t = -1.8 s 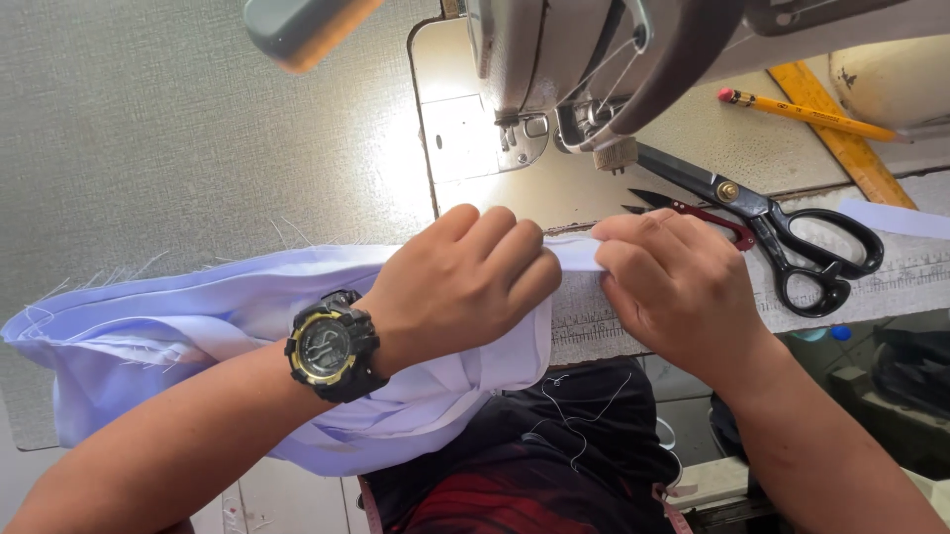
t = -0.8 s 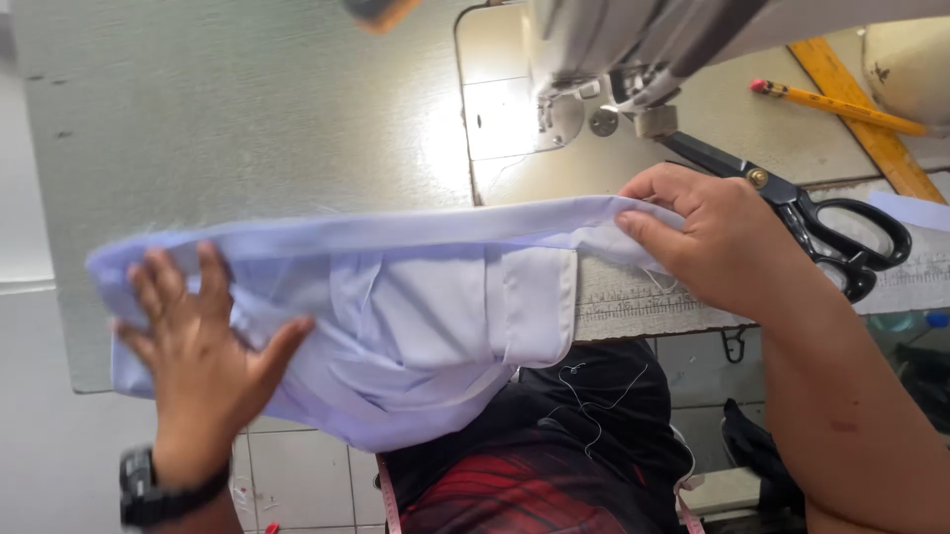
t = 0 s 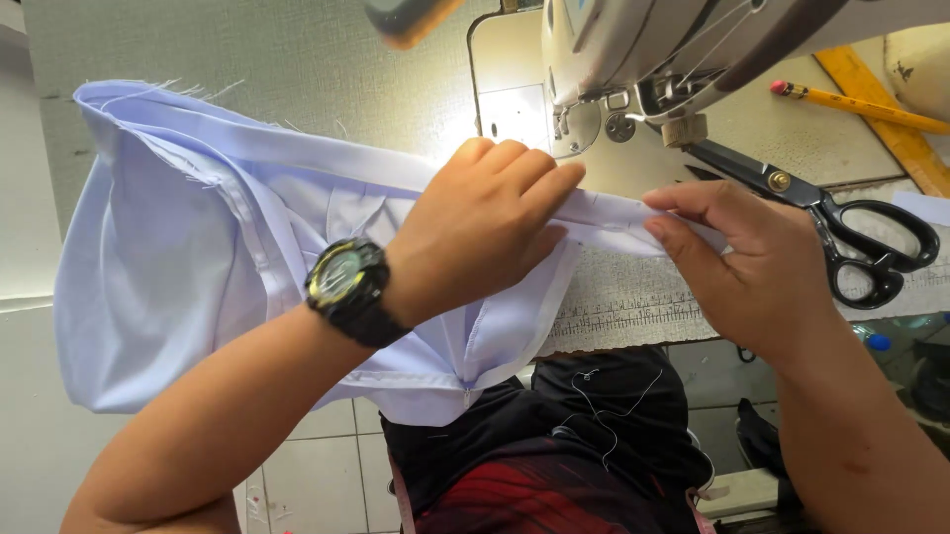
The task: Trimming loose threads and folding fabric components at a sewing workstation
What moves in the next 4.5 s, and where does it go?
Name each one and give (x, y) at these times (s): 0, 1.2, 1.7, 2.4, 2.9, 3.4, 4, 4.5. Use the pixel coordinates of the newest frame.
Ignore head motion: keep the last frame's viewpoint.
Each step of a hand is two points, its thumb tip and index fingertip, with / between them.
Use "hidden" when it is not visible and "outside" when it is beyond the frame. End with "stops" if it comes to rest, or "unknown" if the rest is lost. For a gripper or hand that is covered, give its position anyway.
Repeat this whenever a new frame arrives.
lavender garment with waistband: (289, 237) (106, 509) outside (250, 216) (292, 217) (296, 208) (298, 202) (305, 207)
left hand: (561, 227)/(574, 178) (64, 356)/(43, 322) unknown
right hand: (657, 222)/(654, 200) (340, 519)/(335, 518) outside/(15, 344) (658, 412)/(629, 381) (574, 316)/(588, 327) (583, 320)/(596, 330) (586, 312)/(572, 306) (586, 324)/(573, 309)

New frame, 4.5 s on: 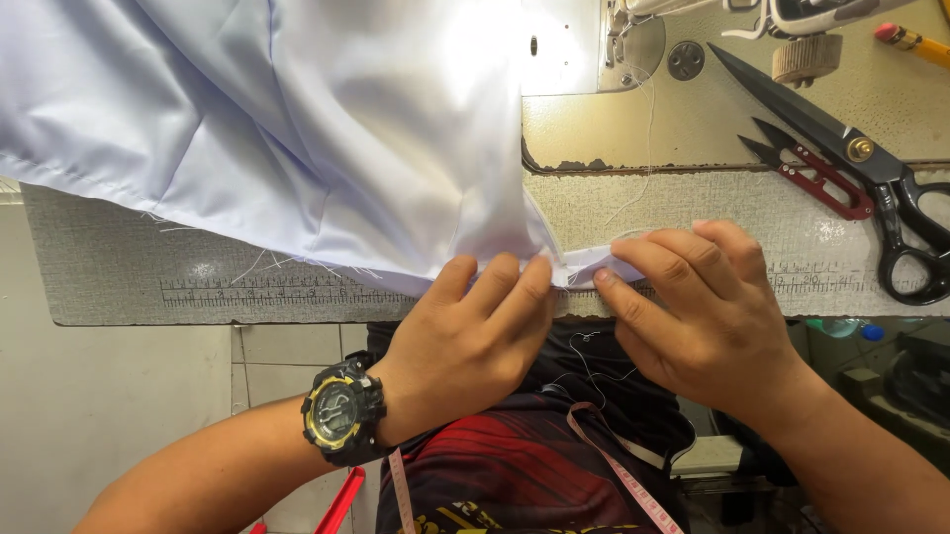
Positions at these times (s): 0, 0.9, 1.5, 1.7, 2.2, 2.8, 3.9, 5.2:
lavender garment with waistband: (304, 126) (316, 133) (287, 99) (280, 100) (277, 105) (261, 100) (263, 136) (290, 143)
left hand: (545, 301)/(546, 288) (547, 272)/(535, 287) (532, 233)/(544, 212) (526, 224)/(543, 222) (546, 241)/(528, 224) (520, 185)/(488, 208) (480, 285)/(478, 295) (543, 319)/(524, 323)
right hand: (613, 298)/(601, 279) (585, 295)/(600, 264) (608, 220)/(607, 201) (610, 218)/(607, 193) (607, 211)/(599, 196) (609, 210)/(655, 181) (629, 325)/(698, 235) (598, 312)/(634, 320)

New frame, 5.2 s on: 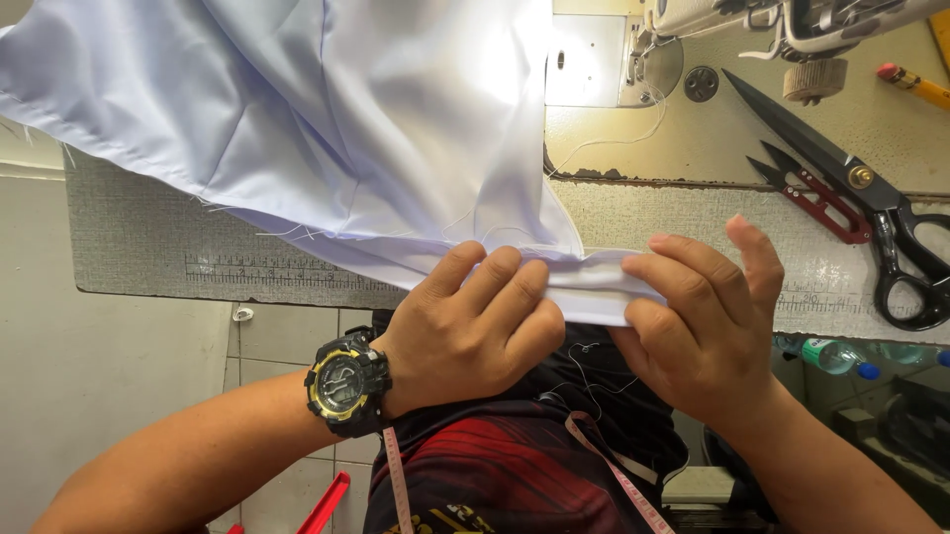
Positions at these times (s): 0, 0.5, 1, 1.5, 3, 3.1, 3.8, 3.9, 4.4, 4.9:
lavender garment with waistband: (334, 126) (333, 114) (332, 115) (340, 127) (346, 125) (342, 129) (325, 122) (324, 110) (318, 100) (315, 119)
left hand: (557, 307)/(537, 312) (570, 284)/(551, 277) (557, 275)/(552, 281) (572, 302)/(552, 296) (560, 251)/(552, 263) (557, 254)/(550, 264) (553, 248)/(535, 247) (550, 238)/(539, 236) (545, 237)/(558, 232) (572, 333)/(565, 257)
right hand: (607, 308)/(640, 319) (606, 267)/(639, 288) (623, 276)/(612, 279) (634, 296)/(611, 278) (594, 243)/(614, 258) (593, 244)/(614, 258) (615, 260)/(609, 232) (615, 245)/(610, 215) (615, 233)/(608, 229) (649, 331)/(625, 308)

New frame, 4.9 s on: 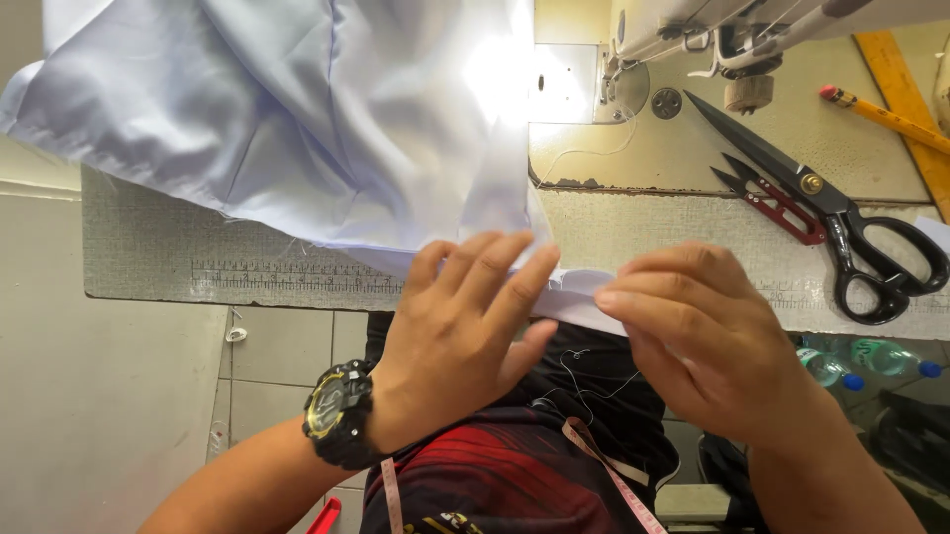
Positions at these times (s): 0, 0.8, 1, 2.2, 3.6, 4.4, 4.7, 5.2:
lavender garment with waistband: (327, 126) (328, 109) (333, 112) (330, 131) (338, 140) (343, 146) (343, 148) (342, 153)
left hand: (558, 323)/(550, 251) (540, 245)/(535, 258) (549, 252)/(537, 267) (542, 256)/(533, 241) (574, 283)/(558, 289) (542, 276)/(545, 268) (545, 271)/(549, 264) (563, 266)/(550, 287)
right hand: (628, 316)/(604, 295) (626, 226)/(643, 222) (639, 217)/(648, 201) (629, 251)/(620, 239) (609, 280)/(614, 270) (615, 256)/(598, 259) (601, 283)/(617, 282) (585, 295)/(592, 281)

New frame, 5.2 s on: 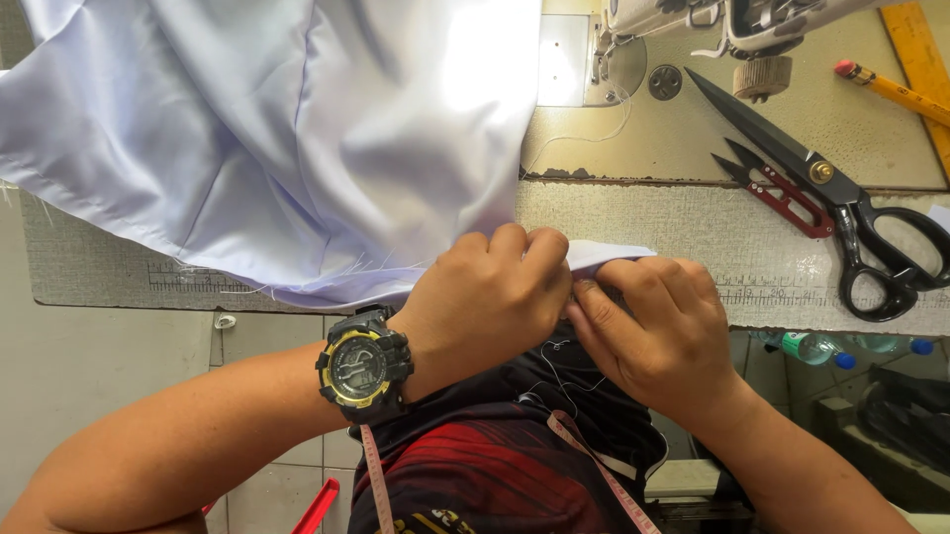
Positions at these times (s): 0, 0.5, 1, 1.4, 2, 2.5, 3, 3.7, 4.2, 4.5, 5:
lavender garment with waistband: (297, 148) (299, 143) (302, 140) (302, 144) (298, 138) (298, 100) (303, 121) (303, 140) (298, 143) stops
left hand: (547, 267)/(534, 290) (539, 270)/(536, 271) (546, 269)/(543, 266) (547, 261)/(533, 262) (505, 285)/(507, 266) (543, 248)/(511, 258) (523, 280)/(508, 298) (545, 287)/(542, 277) (550, 244)/(547, 240) (538, 238)/(533, 244) (555, 235)/(544, 233)
right hand: (571, 300)/(578, 284) (571, 299)/(585, 289) (576, 303)/(590, 291) (577, 294)/(581, 282) (571, 261)/(578, 272) (569, 270)/(574, 277) (570, 286)/(574, 284) (591, 278)/(595, 261) (594, 242)/(593, 200) (599, 234)/(617, 221) (563, 292)/(570, 270)

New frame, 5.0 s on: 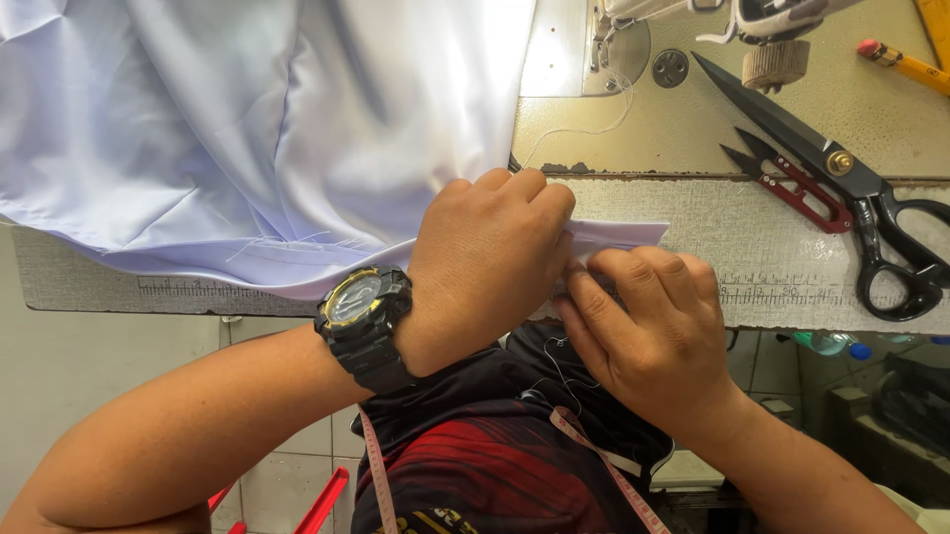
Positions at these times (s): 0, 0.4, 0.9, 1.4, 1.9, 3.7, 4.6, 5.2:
lavender garment with waistband: (275, 148) (277, 144) (280, 142) (282, 133) (281, 151) (279, 171) stops
yellow pencil with pink eraser: (916, 70) (916, 70) (916, 70) (916, 70) (916, 70) (856, 366) (648, 377) (638, 382)
left hand: (554, 234)/(542, 232) (566, 233)/(548, 230) (566, 230)/(553, 238) (567, 240)/(549, 252) (569, 240)/(562, 250) (549, 224)/(540, 237) (569, 228)/(548, 236) (571, 224)/(551, 239)
right hand: (562, 295)/(569, 272) (563, 295)/(572, 272) (564, 301)/(574, 276) (567, 302)/(581, 286) (598, 295)/(604, 281) (828, 319)/(814, 318) (602, 307)/(603, 307) (595, 310)/(598, 308)

